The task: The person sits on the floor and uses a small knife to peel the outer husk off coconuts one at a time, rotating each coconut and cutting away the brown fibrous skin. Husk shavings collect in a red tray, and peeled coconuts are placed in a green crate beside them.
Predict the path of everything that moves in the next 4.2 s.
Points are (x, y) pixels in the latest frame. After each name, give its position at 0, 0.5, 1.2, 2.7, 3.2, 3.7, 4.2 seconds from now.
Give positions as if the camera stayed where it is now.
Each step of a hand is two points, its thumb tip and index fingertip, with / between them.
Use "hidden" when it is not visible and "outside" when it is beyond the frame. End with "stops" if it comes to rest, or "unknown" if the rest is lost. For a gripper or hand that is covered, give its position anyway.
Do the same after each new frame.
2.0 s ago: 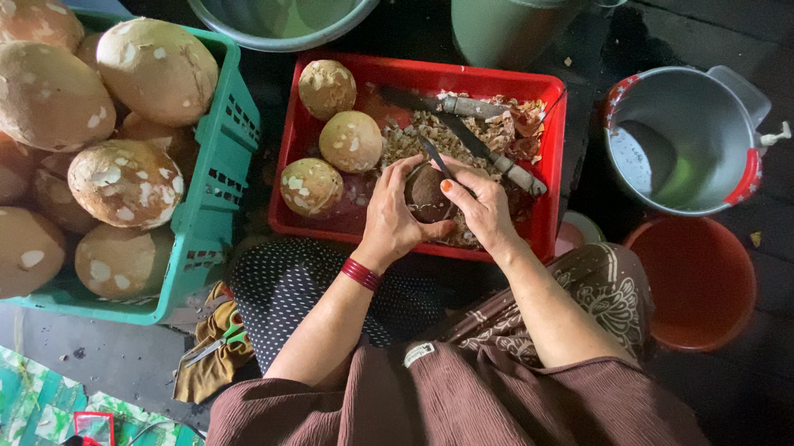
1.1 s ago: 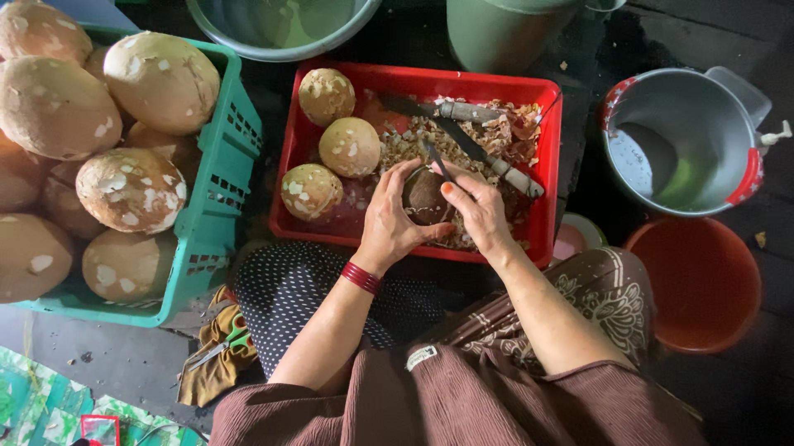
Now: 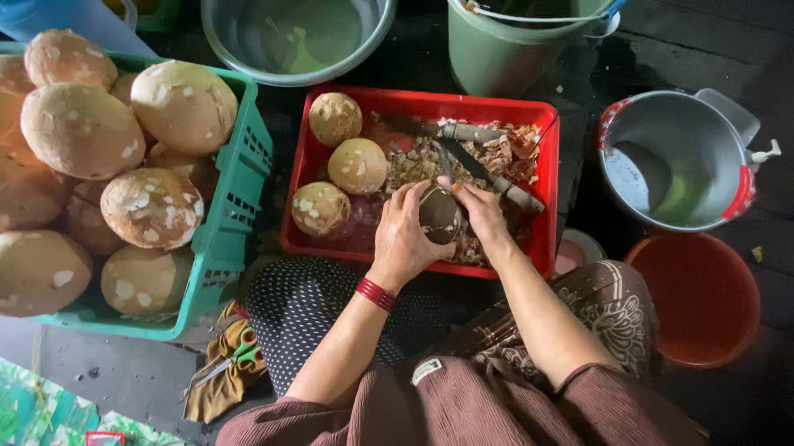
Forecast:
left hand: (450, 245)/(421, 180) (449, 246)/(420, 186) (451, 247)/(423, 182) (450, 247)/(432, 186) (452, 248)/(441, 182) (450, 246)/(430, 184) (452, 251)/(433, 186)

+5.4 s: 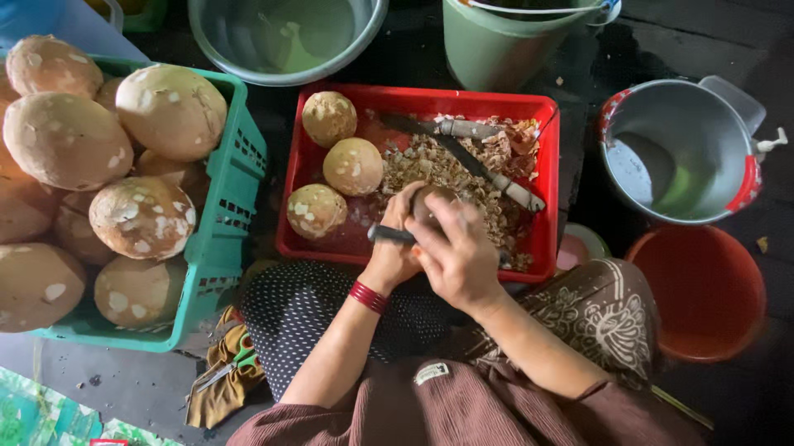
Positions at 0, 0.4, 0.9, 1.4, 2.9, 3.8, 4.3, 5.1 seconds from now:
small brown coconut with white flesh: (428, 208) (430, 208) (436, 218) (436, 219) (435, 210) (436, 221) (435, 207) (443, 217)
small dark paring knife: (397, 235) (452, 162) (445, 167) (444, 174) (403, 220) (454, 180) (401, 216) (449, 174)
left hand: (446, 230)/(421, 179) (438, 250)/(422, 173) (448, 252)/(426, 187) (447, 254)/(431, 189) (451, 245)/(438, 184) (448, 254)/(433, 188) (455, 251)/(438, 183) (444, 250)/(440, 179)
right hand: (434, 225)/(433, 208) (459, 192)/(444, 186) (448, 196)/(440, 189) (447, 194)/(440, 197) (440, 219)/(442, 202) (453, 200)/(449, 193) (439, 215)/(440, 204) (466, 196)/(453, 185)

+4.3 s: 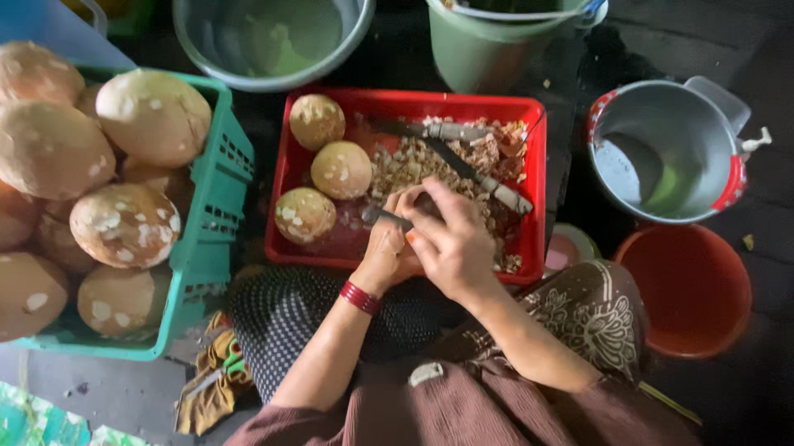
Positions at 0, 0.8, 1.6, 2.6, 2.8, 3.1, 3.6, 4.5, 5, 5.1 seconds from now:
small brown coconut with white flesh: (424, 211) (432, 220) (421, 211) (425, 219) (437, 226) (429, 223) (423, 217) (423, 219) (422, 218) (426, 223)
small dark paring knife: (391, 219) (439, 177) (382, 221) (395, 222) (430, 180) (418, 195) (395, 223) (390, 229) stops
left hand: (445, 254)/(427, 187) (434, 253)/(429, 183) (436, 232)/(423, 188) (447, 250)/(437, 188) (445, 265)/(428, 197) (446, 263)/(421, 193) (441, 231)/(427, 179) (446, 255)/(408, 184) (441, 244)/(438, 196) (440, 258)/(418, 193)
right hand: (429, 218)/(430, 207) (456, 199)/(443, 187) (418, 229)/(418, 211) (426, 228)/(428, 211) (438, 201)/(427, 200) (439, 206)/(437, 204) (426, 230)/(428, 212) (444, 208)/(447, 201) (424, 231)/(424, 214) (444, 201)/(441, 194)

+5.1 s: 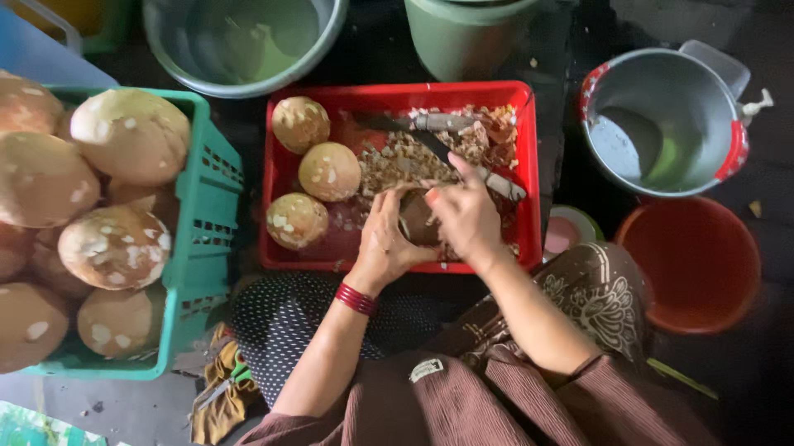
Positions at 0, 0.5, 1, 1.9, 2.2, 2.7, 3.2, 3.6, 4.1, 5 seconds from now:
small dark paring knife: (382, 228) (388, 217) (394, 207) (417, 172) (424, 161) (425, 178) (423, 175) (422, 172) (420, 167) (446, 157)
left hand: (437, 251)/(409, 187) (444, 254)/(403, 184) (444, 229)/(431, 197) (436, 247)/(404, 180) (433, 238)/(414, 184) (442, 249)/(427, 190) (442, 249)/(412, 191) (440, 253)/(414, 193) (441, 248)/(417, 186) (445, 253)/(399, 181)
right hand: (437, 193)/(433, 185) (437, 201)/(431, 191) (427, 213)/(426, 199) (442, 181)/(435, 175) (430, 186)/(418, 180) (432, 184)/(427, 192) (433, 196)/(429, 196) (426, 203)/(421, 191) (428, 190)/(419, 184) (453, 184)/(438, 183)

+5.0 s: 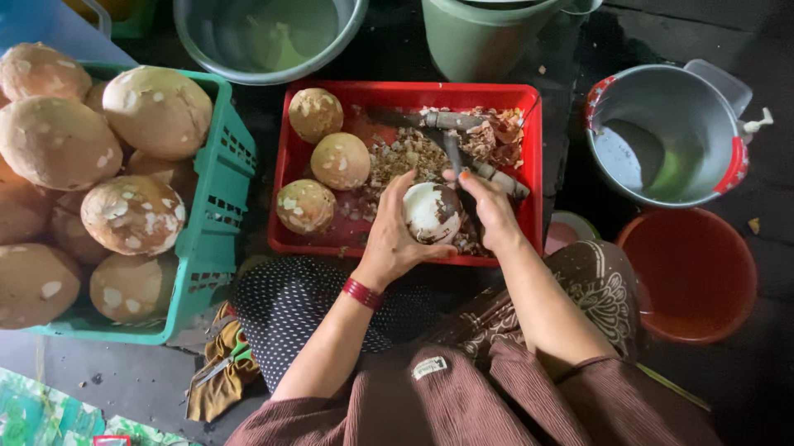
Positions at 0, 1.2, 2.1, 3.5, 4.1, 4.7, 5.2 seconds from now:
small dark paring knife: (453, 156) hidden (410, 200) hidden hidden hidden (464, 157)
left hand: (448, 248)/(407, 175) (446, 241)/(423, 182) (446, 216)/(433, 169) (444, 246)/(433, 186) (449, 223)/(425, 169) (453, 230)/(432, 177) (455, 238)/(436, 175)
right hand: (459, 183)/(443, 181) (440, 190)/(439, 177) (446, 195)/(451, 185) (450, 188)/(453, 178) (453, 190)/(451, 188) (446, 197)/(445, 189) (470, 180)/(455, 176)

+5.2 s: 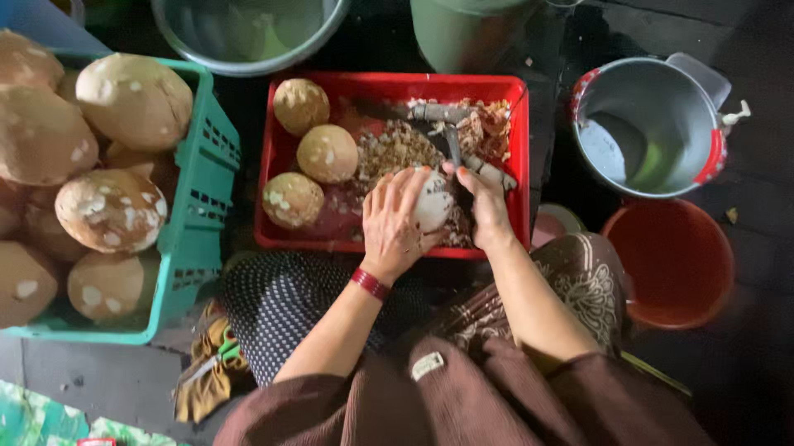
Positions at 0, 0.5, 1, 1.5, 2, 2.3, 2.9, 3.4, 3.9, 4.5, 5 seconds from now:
small brown coconut with white flesh: (431, 202) (425, 198) (423, 203) (426, 200) (422, 194) (421, 195) (424, 200) (422, 203) (414, 199) (424, 203) (423, 195)
small dark paring knife: (453, 149) (444, 149) (432, 153) (442, 154) (433, 150) (432, 154) (441, 149) (437, 154) (433, 158) (428, 163) (433, 150)
left hand: (444, 229)/(424, 167) (438, 225)/(414, 169) (432, 228)/(414, 175) (426, 220)/(419, 169) (442, 221)/(420, 166) (436, 219)/(415, 166) (428, 234)/(402, 169) (433, 221)/(416, 166) (430, 226)/(407, 168) (441, 224)/(415, 168) (427, 222)/(410, 161)
right hand: (458, 171)/(444, 168) (454, 172)/(441, 167) (434, 177)/(430, 176) (448, 172)/(437, 168) (442, 177)/(436, 179) (436, 181)/(440, 184) (445, 172)/(432, 170) (441, 176)/(429, 173) (425, 181)/(427, 178) (430, 177)/(433, 166) (437, 171)/(423, 165)

